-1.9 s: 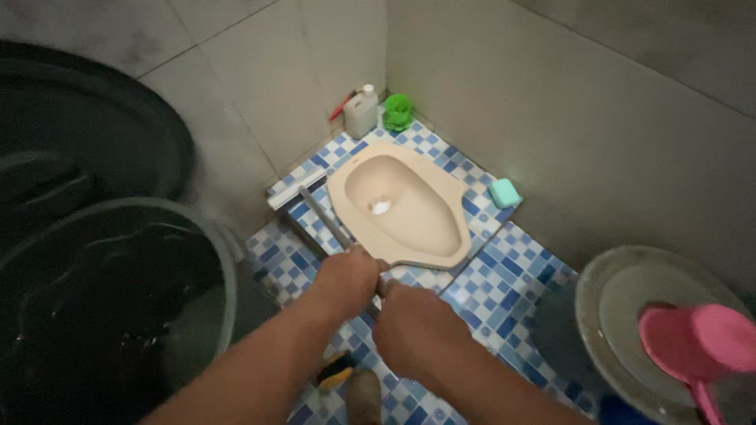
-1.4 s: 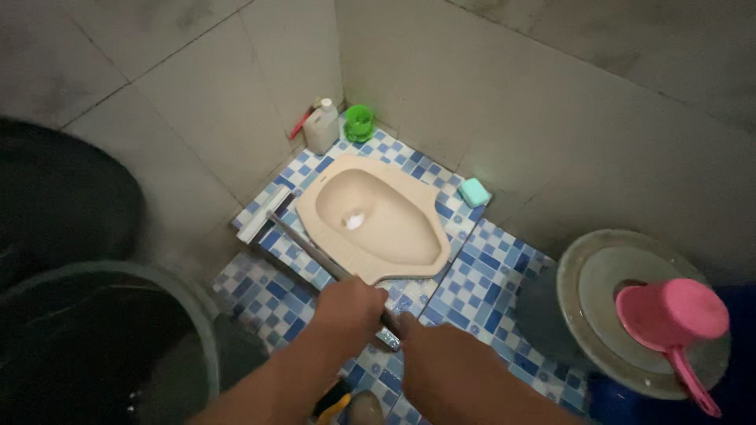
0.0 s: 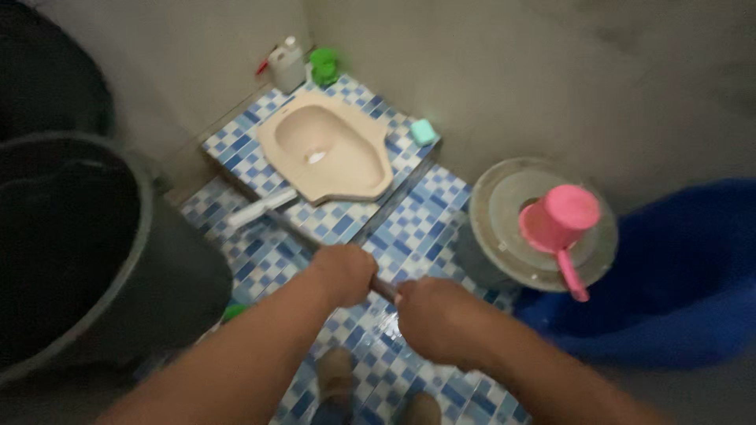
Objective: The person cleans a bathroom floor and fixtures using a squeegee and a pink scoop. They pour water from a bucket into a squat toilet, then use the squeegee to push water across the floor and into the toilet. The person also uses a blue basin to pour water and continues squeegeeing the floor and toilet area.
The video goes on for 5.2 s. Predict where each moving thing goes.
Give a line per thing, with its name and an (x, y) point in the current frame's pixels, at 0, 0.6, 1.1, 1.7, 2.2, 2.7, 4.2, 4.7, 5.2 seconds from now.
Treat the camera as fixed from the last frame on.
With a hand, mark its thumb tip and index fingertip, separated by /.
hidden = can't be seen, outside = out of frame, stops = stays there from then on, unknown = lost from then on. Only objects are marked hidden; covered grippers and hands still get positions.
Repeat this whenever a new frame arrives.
long-handled floor squeegee brush with white head: (299, 235) (285, 216) (353, 281) (412, 275) (392, 276) (399, 281) (407, 276) (387, 281) (391, 256)
left hand: (363, 285)/(364, 278) (343, 269)/(336, 258) (420, 336)/(409, 327) (462, 329)/(452, 315) (450, 341)/(439, 322) (473, 351)/(468, 312) (481, 342)/(484, 334) (467, 340)/(467, 333) (460, 316)/(462, 314)
right hand: (402, 307)/(406, 316) (378, 282)/(375, 284) (494, 372)/(475, 370) (560, 390)/(544, 393) (521, 394)/(511, 394) (532, 400)/(515, 385) (567, 404)/(553, 387) (538, 384)/(527, 381) (527, 369)/(519, 361)

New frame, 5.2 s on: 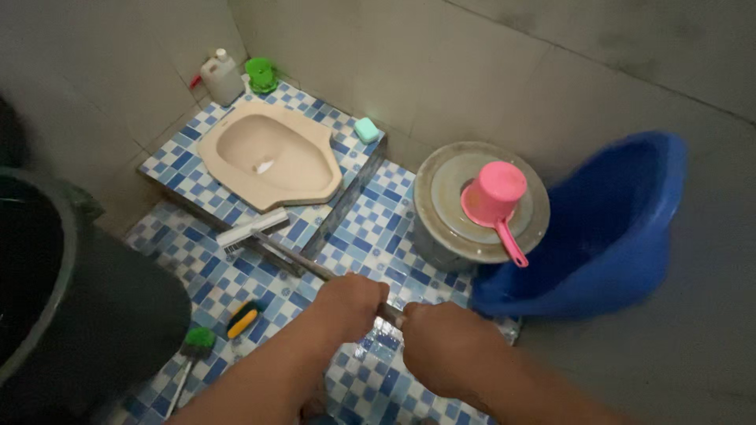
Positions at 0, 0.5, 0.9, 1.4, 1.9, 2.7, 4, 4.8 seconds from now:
long-handled floor squeegee brush with white head: (298, 257) (321, 275) (300, 262) (326, 264) (353, 259) (331, 277) (319, 283) (314, 250)
left hand: (375, 306)/(378, 304) (407, 327)/(412, 315) (378, 314)/(381, 313) (397, 319)/(405, 318) (418, 322)/(428, 322) (408, 329)/(413, 325) (406, 329)/(415, 321) (397, 288)/(399, 285)
right hand: (424, 342)/(421, 336) (458, 360)/(466, 354) (426, 346)/(426, 347) (439, 340)/(447, 353) (467, 358)/(469, 373) (453, 350)/(460, 370) (463, 358)/(466, 360) (446, 314)/(452, 321)

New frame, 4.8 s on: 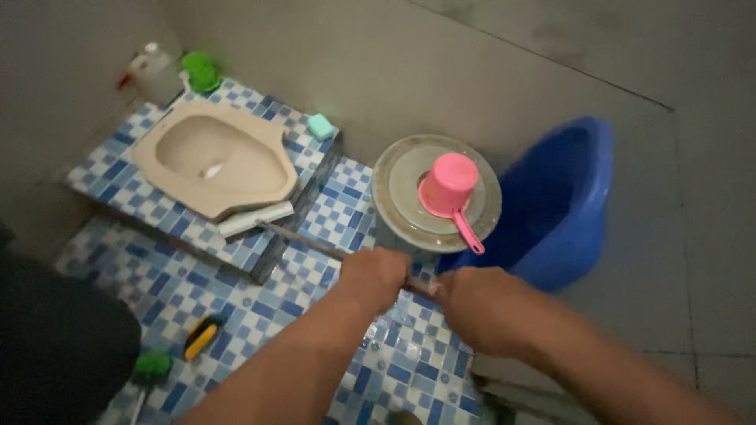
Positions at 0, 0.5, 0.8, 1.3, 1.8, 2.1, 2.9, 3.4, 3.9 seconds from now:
long-handled floor squeegee brush with white head: (311, 242) (325, 246) (353, 230) (364, 235) (373, 193) (399, 156) (437, 99) (390, 131) (445, 103)
left hand: (396, 279)/(398, 275) (402, 285)/(405, 285) (429, 270)/(436, 266) (428, 255)/(431, 254) (466, 203)/(449, 198) (493, 163)/(472, 160) (507, 93)/(493, 95) (456, 136)/(448, 135) (509, 106)/(499, 108)
right hand: (448, 304)/(454, 311) (451, 311)/(453, 321) (480, 287)/(485, 300) (503, 282)/(497, 265) (521, 181)/(513, 181) (546, 132)/(533, 133) (569, 43)/(558, 49) (526, 91)/(503, 97) (586, 52)/(571, 56)

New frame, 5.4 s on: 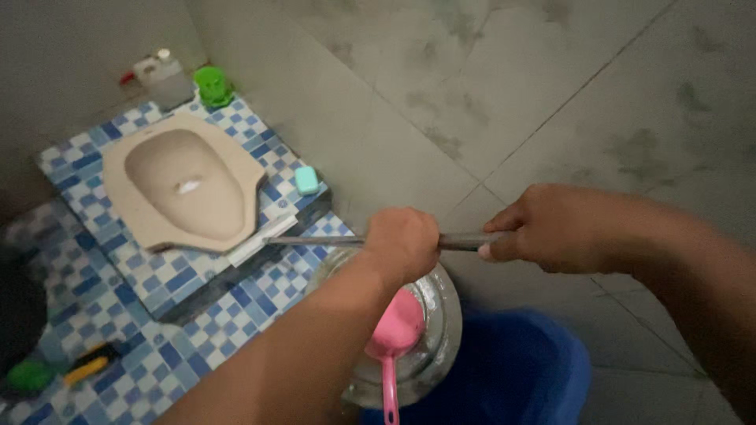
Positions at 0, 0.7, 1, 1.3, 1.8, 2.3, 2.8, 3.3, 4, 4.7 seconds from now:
long-handled floor squeegee brush with white head: (333, 241) (210, 302) (211, 284) (178, 272) (207, 280) (197, 260) (169, 276) (5, 227) (18, 241) (65, 239)
left hand: (429, 245)/(422, 241) (330, 282)/(324, 280) (339, 276)/(326, 268) (296, 279)/(292, 278) (326, 275)/(325, 271) (308, 280)/(303, 279) (297, 287)/(285, 285) (138, 259)/(141, 253) (153, 291)/(155, 287) (199, 302)/(192, 292)
right hand: (496, 257)/(496, 245) (386, 291)/(380, 270) (375, 289)/(381, 276) (316, 291)/(331, 281) (358, 278)/(370, 274) (338, 285)/(350, 286) (314, 289)/(330, 286) (108, 268)/(154, 274) (105, 309)/(140, 322) (148, 345)/(195, 336)

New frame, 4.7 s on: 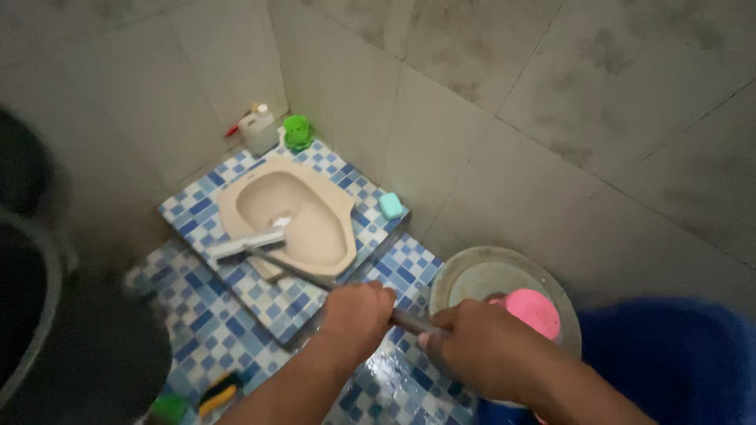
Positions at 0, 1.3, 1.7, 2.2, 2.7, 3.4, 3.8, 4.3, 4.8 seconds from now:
long-handled floor squeegee brush with white head: (301, 273) (184, 173) (290, 144) (318, 122) (352, 144) (339, 162) (348, 147) (341, 153) (335, 160)
left hand: (392, 320)/(383, 311) (276, 210)/(263, 206) (348, 189)/(347, 180) (358, 164)/(357, 158) (402, 179)/(401, 178) (386, 202)/(385, 193) (389, 193)/(392, 184) (397, 193)/(398, 188) (379, 208)/(376, 194)
right hand: (427, 341)/(437, 337) (262, 202)/(286, 208) (350, 175)/(370, 195) (377, 155)/(381, 174) (427, 189)/(436, 206) (457, 233)/(445, 229) (425, 195)/(430, 211) (453, 197)/(452, 208) (408, 229)/(409, 228)

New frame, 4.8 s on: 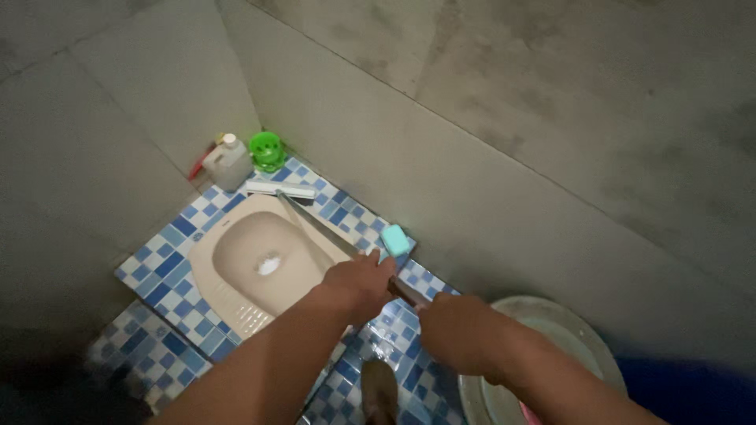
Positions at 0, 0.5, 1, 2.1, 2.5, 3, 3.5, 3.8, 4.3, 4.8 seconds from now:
long-handled floor squeegee brush with white head: (328, 234) (341, 266) (317, 296) (338, 268) (344, 294) (345, 271) (349, 297) (343, 268) (323, 275) (208, 194)
left hand: (393, 293)/(386, 269) (396, 345)/(399, 315) (383, 402)/(384, 360) (393, 359)/(389, 328) (408, 396)/(407, 350) (398, 382)/(390, 330) (404, 424)/(406, 363) (389, 361)/(403, 307) (370, 365)/(364, 330) (234, 196)/(233, 188)
right hand: (440, 336)/(438, 326) (445, 407)/(444, 396) outside/(422, 420) (412, 401)/(420, 398) outside (404, 389)/(414, 417) outside (426, 367)/(433, 380) (383, 391)/(388, 413) (359, 305)/(382, 289)

